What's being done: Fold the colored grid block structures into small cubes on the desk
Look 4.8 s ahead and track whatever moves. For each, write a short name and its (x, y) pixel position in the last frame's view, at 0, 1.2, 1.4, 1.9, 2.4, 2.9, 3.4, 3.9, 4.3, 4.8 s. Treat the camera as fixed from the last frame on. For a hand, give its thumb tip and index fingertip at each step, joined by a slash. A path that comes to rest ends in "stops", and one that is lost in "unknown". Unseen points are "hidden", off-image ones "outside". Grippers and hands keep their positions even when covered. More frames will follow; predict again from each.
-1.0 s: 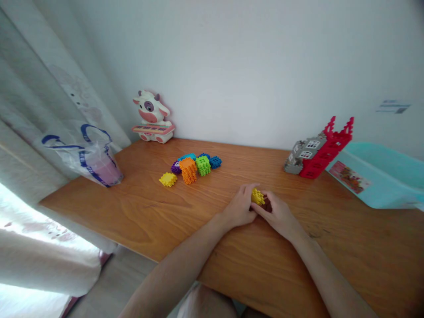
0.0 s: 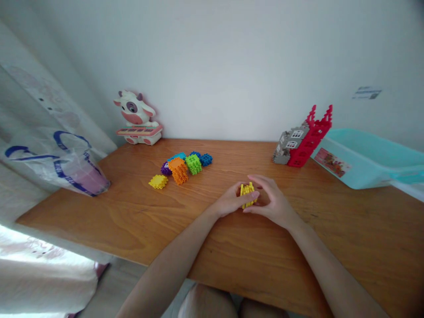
left hand: (258, 194)/(256, 188) (256, 192)/(258, 188) (257, 197)/(261, 191) (255, 196)/(260, 193) (254, 199)/(259, 194) (255, 203)/(257, 196) stops
right hand: (245, 209)/(248, 178) (249, 203)/(246, 181) (247, 205)/(246, 183) (245, 207)/(243, 185) (245, 208)/(243, 186) (247, 208)/(244, 184) (248, 202)/(244, 184) (248, 202)/(243, 186) (248, 200)/(252, 174) (248, 202)/(254, 173)

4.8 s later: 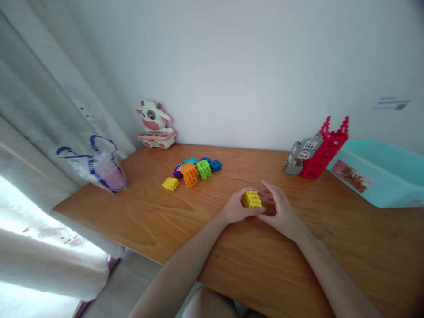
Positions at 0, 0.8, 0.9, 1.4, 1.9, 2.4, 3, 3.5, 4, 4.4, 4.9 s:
yellow grid block stack: (252, 200) (166, 177) (166, 179) (169, 182) stops
gray block tower with white windows: (301, 155) (301, 155) (301, 155) (301, 155) (301, 155) (301, 155) (301, 155) (301, 155) (289, 176) (281, 197) (268, 190)
left hand: (266, 211)/(260, 193) (172, 184)/(165, 179) (172, 183)/(169, 177) (178, 187)/(176, 183) (179, 185)/(174, 182) (194, 209)/(184, 205) (241, 199)/(240, 191) stops
right hand: (256, 210)/(263, 182) (255, 205)/(261, 183) (255, 205)/(260, 184) (254, 204)/(256, 187) (255, 204)/(254, 192) (257, 202)/(254, 196) (279, 189)/(277, 184) (313, 147)/(314, 134) (296, 190)/(290, 192) (302, 229)/(297, 231) (266, 200)/(275, 192)

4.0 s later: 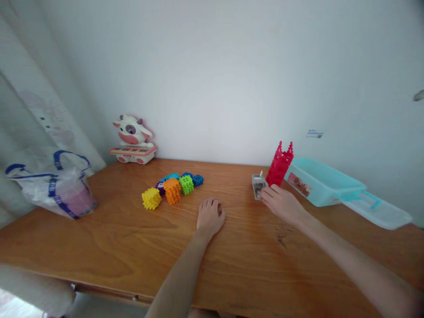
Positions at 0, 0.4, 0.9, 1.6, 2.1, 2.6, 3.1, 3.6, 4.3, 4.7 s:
gray block tower with white windows: (259, 186) (254, 205) (245, 200) (238, 202) (240, 204) (245, 208) (254, 208) (255, 208) (257, 205) (257, 205)
small gray block section with windows: hidden hidden hidden hidden hidden hidden (229, 209) (227, 209) (236, 209) (234, 221)
left hand: (221, 210)/(221, 205) (222, 210)/(221, 206) (223, 210)/(222, 204) (228, 197)/(229, 195) (228, 202)/(223, 194) (232, 210)/(225, 195) (236, 220)/(230, 199) (232, 215)/(229, 198) (230, 201)/(234, 200) (235, 208)/(238, 208)
right hand: (264, 198)/(260, 200) (271, 231)/(268, 233) (243, 209)/(250, 201) (245, 209)/(245, 198) (249, 213)/(249, 200) (246, 215)/(252, 200) (251, 215)/(255, 202) (252, 212)/(258, 208) (244, 217)/(244, 203) (238, 218)/(236, 222)

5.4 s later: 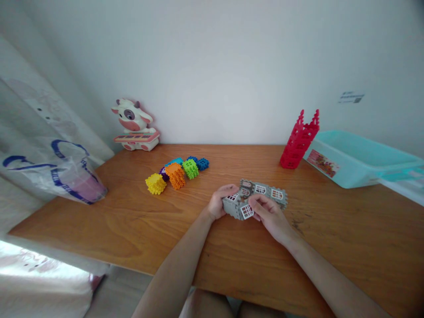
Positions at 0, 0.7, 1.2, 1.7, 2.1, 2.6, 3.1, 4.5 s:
small gray block section with windows: (237, 207) (246, 199) (248, 200) (248, 200) (247, 192) (248, 191) (247, 191) (249, 206)
left hand: (238, 188)/(235, 194) (236, 179)/(245, 189) (238, 187)/(244, 189) (237, 186)/(241, 190) (234, 181)/(236, 180) (238, 186)/(240, 186) (237, 185)/(239, 187) (249, 201)/(254, 203)
right hand: (251, 199)/(249, 206) (248, 199)/(258, 212) (251, 197)/(256, 205) (251, 197)/(258, 205) (254, 194)/(259, 203) (258, 189)/(258, 192) (257, 191)/(257, 194) (251, 197)/(253, 193)

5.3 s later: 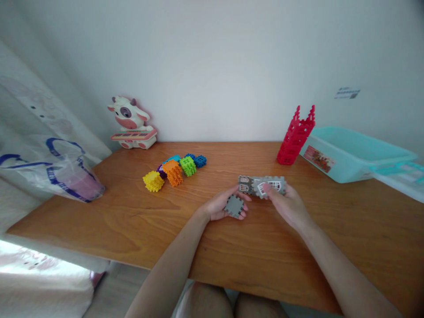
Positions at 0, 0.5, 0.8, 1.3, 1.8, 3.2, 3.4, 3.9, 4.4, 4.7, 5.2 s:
gray block tower with white windows: (261, 185) (261, 185) (261, 185) (261, 185) (261, 185) (261, 185) (261, 185) (259, 185) (255, 189) (250, 192) (247, 189)
small gray block section with windows: (234, 206) (243, 206) (242, 206) (241, 206) (240, 206) (221, 186) (221, 186) (215, 180) stops
left hand: (239, 186)/(250, 201) (243, 187)/(254, 201) (240, 184)/(251, 198) (241, 183)/(252, 195) (244, 185)/(252, 194) (228, 191)/(224, 183) (228, 190)/(224, 182) (219, 183)/(215, 174) (244, 196)/(244, 188) (246, 191)/(246, 189) (250, 204)/(255, 196)
right hand: (263, 184)/(263, 188) (239, 209)/(245, 187) (239, 207)/(236, 188) (234, 218)/(235, 189) (236, 214)/(236, 192) (242, 204)/(242, 183) (246, 200)/(245, 183) (257, 188)/(270, 174) (251, 195)/(260, 183) (249, 202)/(253, 187) (256, 186)/(252, 190)

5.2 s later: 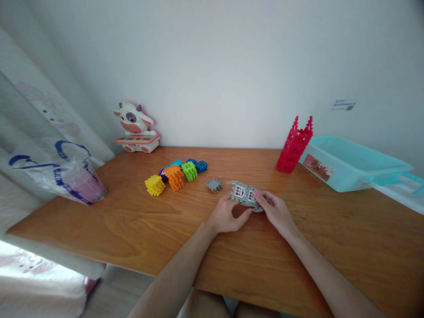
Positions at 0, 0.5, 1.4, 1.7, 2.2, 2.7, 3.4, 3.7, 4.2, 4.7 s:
gray block tower with white windows: (246, 195) (249, 191) (256, 197) (259, 203) (244, 219) (243, 219) (244, 203) (237, 193) (251, 203) (249, 204)
left hand: (250, 210)/(255, 202) (236, 185)/(242, 193) (251, 205)/(253, 203) (240, 191)/(240, 200) (242, 210)/(252, 191) (245, 209)/(254, 195) (234, 185)/(237, 189) (231, 183)/(233, 185) (242, 190)/(247, 192) (244, 191)/(251, 194)
right hand: (256, 192)/(252, 197) (255, 198)/(257, 199) (262, 189)/(256, 196) (262, 192)/(259, 200) (248, 203)/(247, 213) (247, 206)/(246, 215) (259, 200)/(258, 212) (273, 195)/(277, 202) (266, 200)/(268, 200) (260, 200)/(258, 198)

